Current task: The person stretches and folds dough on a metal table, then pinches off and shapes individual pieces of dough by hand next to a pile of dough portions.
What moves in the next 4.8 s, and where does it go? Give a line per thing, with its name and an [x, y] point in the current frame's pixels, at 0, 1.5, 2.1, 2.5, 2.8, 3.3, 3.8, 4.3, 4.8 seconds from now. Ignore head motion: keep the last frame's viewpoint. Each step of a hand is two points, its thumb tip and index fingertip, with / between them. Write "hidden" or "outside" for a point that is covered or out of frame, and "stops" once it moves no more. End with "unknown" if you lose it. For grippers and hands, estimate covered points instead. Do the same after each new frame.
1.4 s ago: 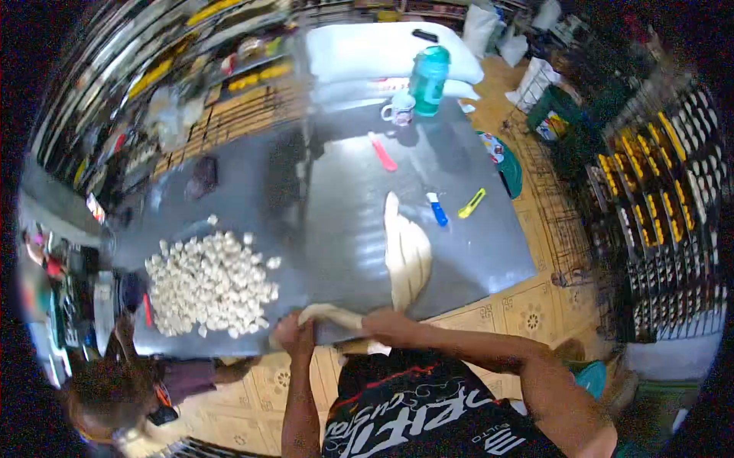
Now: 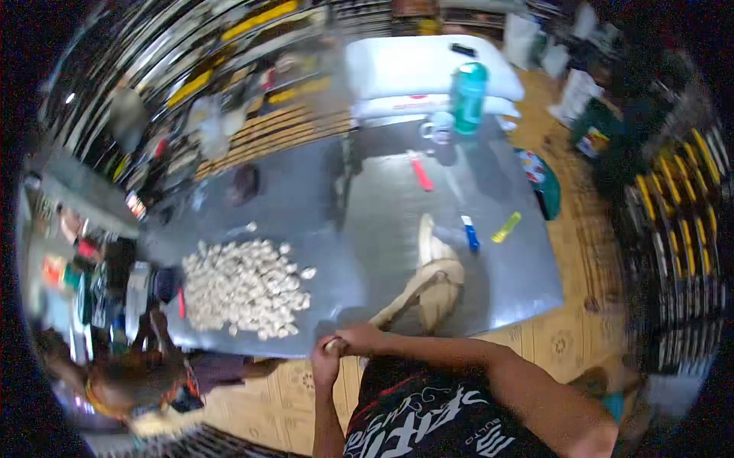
long dough strip: [401, 300] [396, 307] [397, 306] [398, 307] [405, 301] [405, 308] [409, 306] [408, 300] [390, 311]
left hand: [336, 343]/[335, 339] [329, 331]/[331, 337] [344, 335]/[347, 340] [308, 310]/[304, 306] [357, 324]/[357, 323] [326, 311]/[321, 308] [342, 319]/[346, 327] [366, 318]/[364, 315] [326, 301]/[330, 311]
right hand: [345, 345]/[342, 336] [347, 349]/[346, 338] [350, 341]/[344, 333] [339, 337]/[337, 326] [360, 334]/[355, 324] [344, 339]/[340, 329] [361, 334]/[362, 327] [355, 326]/[355, 318] [341, 344]/[341, 339]

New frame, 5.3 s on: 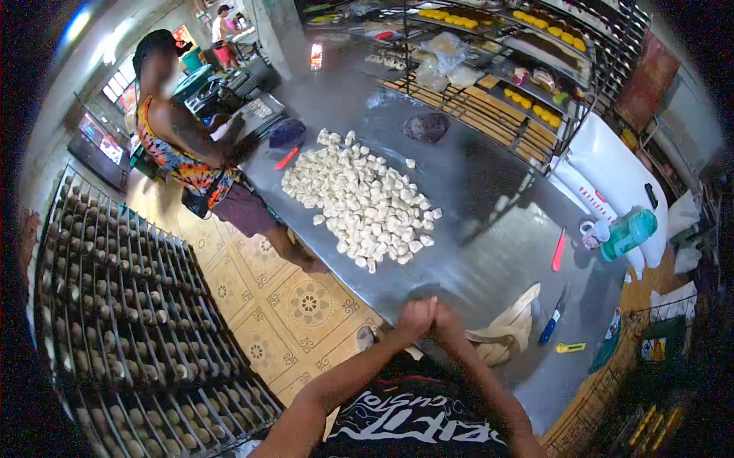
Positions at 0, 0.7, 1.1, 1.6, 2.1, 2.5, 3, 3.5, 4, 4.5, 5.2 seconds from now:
long dough strip: [479, 335] [485, 336] [473, 335] [487, 346] [490, 341] [469, 357] [467, 362] [463, 361] [469, 361] [478, 331] [435, 310]
left hand: [430, 305]/[422, 313] [437, 315]/[435, 312] [424, 274]/[416, 277] [438, 308]/[435, 306] [437, 299]/[437, 298] [432, 292]/[424, 298] [446, 306]/[441, 303] [432, 281]/[430, 270] [433, 279]/[428, 285] [439, 301]/[435, 304] [433, 304]/[432, 303]
right hand: [428, 317]/[430, 307] [429, 319]/[433, 307] [419, 328]/[416, 314] [432, 314]/[433, 316] [437, 313]/[442, 311] [434, 317]/[438, 313] [436, 320]/[441, 312] [432, 321]/[437, 315] [435, 320]/[436, 313] [439, 315]/[441, 310] [429, 302]/[428, 298]

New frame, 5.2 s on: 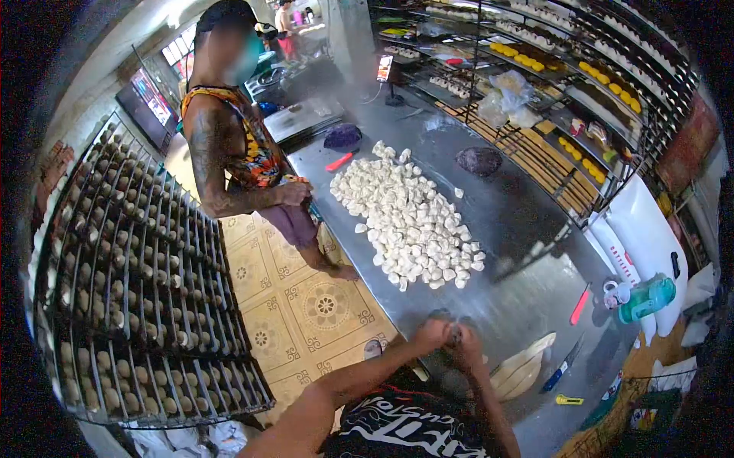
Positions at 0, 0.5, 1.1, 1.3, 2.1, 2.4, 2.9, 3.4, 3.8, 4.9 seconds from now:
long dough strip: [455, 339] [477, 321] [459, 342] [476, 320] [472, 322] [450, 349] [466, 324] [430, 369] [469, 326] [450, 340]
left hand: [455, 333]/[453, 332] [466, 300]/[464, 290] [458, 312]/[453, 312] [468, 301]/[465, 288] [466, 298]/[464, 285] [456, 329]/[449, 337] [464, 313]/[464, 299] [456, 324]/[443, 332] [470, 312]/[470, 298] [457, 331]/[443, 334]
right hand: [452, 330]/[451, 326] [466, 324]/[465, 323] [452, 339]/[457, 336] [464, 328]/[467, 324] [453, 319]/[458, 313] [447, 343]/[458, 331] [458, 326]/[461, 314] [443, 342]/[446, 340] [455, 328]/[465, 318] [448, 339]/[451, 331]

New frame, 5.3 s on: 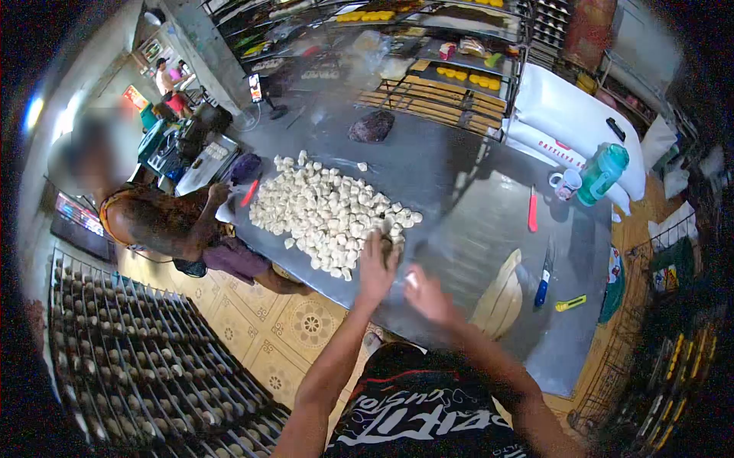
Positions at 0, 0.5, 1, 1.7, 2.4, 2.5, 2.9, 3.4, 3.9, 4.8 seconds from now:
long dough strip: [412, 281] [416, 316] [394, 302] hidden hidden hidden hidden hidden hidden hidden
long dough strip: [493, 291] [493, 291] [493, 291] [493, 291] [462, 304] [450, 311] [420, 320] [434, 321] [456, 307] [426, 313]
left hand: [393, 249]/[378, 234] [418, 295]/[409, 307] [385, 303]/[385, 295] [481, 317]/[472, 319] [437, 298]/[437, 281] [419, 307]/[421, 293] [386, 318]/[387, 303] [405, 315]/[400, 307] [412, 310]/[410, 289] [377, 431]/[388, 432]
right hand: [403, 295]/[407, 285] [413, 315]/[417, 311] [390, 304]/[395, 300] [510, 324]/[511, 319] [492, 303]/[496, 291] [477, 313]/[481, 303] [454, 333]/[462, 313] [459, 341]/[459, 323] [414, 312]/[419, 291] [433, 305]/[431, 289]

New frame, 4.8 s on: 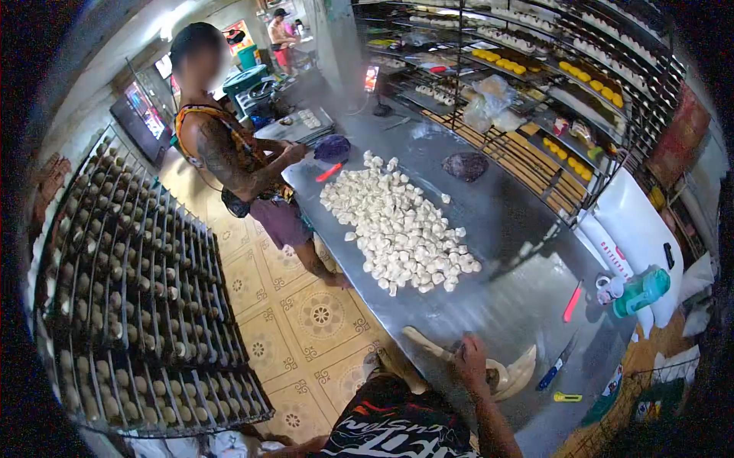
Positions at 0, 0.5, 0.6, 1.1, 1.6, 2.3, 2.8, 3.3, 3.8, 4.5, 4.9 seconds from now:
long dough strip: [450, 355] [449, 357] [447, 355] [445, 355] [451, 356] [441, 353] [473, 361] [475, 363] [479, 364] [489, 370] [481, 363]
left hand: [345, 439]/[354, 444] [343, 444]/[352, 443] [335, 437]/[343, 435] [322, 424]/[329, 422] [320, 430]/[322, 429] [379, 342]/[380, 330] [425, 341]/[425, 343] [429, 334]/[418, 342] [435, 339]/[436, 332] [428, 295]/[422, 281] [434, 335]/[428, 341]
right hand: [460, 350]/[465, 335] [461, 349]/[464, 337] [456, 349]/[459, 337] [457, 352]/[461, 341] [463, 353]/[466, 341] [446, 351]/[446, 337] [430, 358]/[432, 345] [421, 359]/[427, 346] [426, 341]/[430, 330] [430, 342]/[435, 333] [428, 352]/[430, 342]

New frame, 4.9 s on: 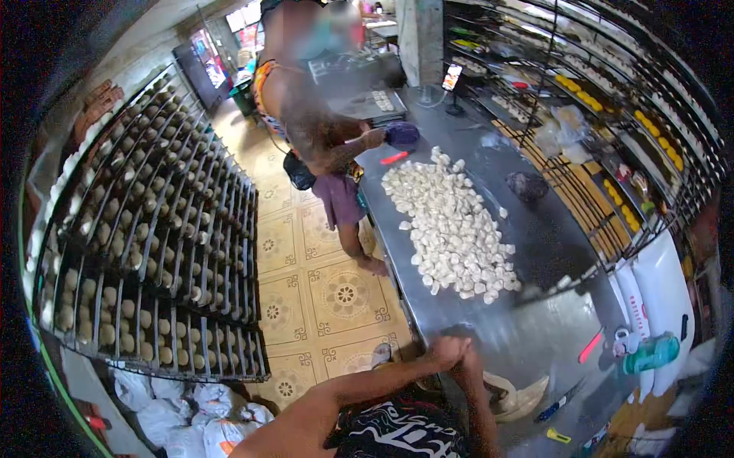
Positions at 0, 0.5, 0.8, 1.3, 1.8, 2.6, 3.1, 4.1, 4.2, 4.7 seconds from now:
long dough strip: [498, 381] [505, 387] [500, 385] [497, 392] [499, 391] [500, 392] [495, 389] [490, 390] [490, 390] [482, 340]
left hand: [464, 342]/[456, 347] [484, 330]/[487, 315] [467, 349]/[457, 351] [475, 322]/[473, 319] [468, 331]/[458, 337] [474, 328]/[467, 329] [465, 356]/[464, 354] [476, 351]/[474, 345] [469, 349]/[461, 349] [486, 325]/[482, 322]
right hand: [454, 357]/[458, 348] [457, 353]/[462, 344] [460, 360]/[464, 354] [465, 347]/[469, 339] [451, 362]/[452, 353] [462, 357]/[466, 351] [462, 363]/[468, 353] [468, 351]/[472, 345] [464, 359]/[468, 351] [476, 340]/[484, 327]

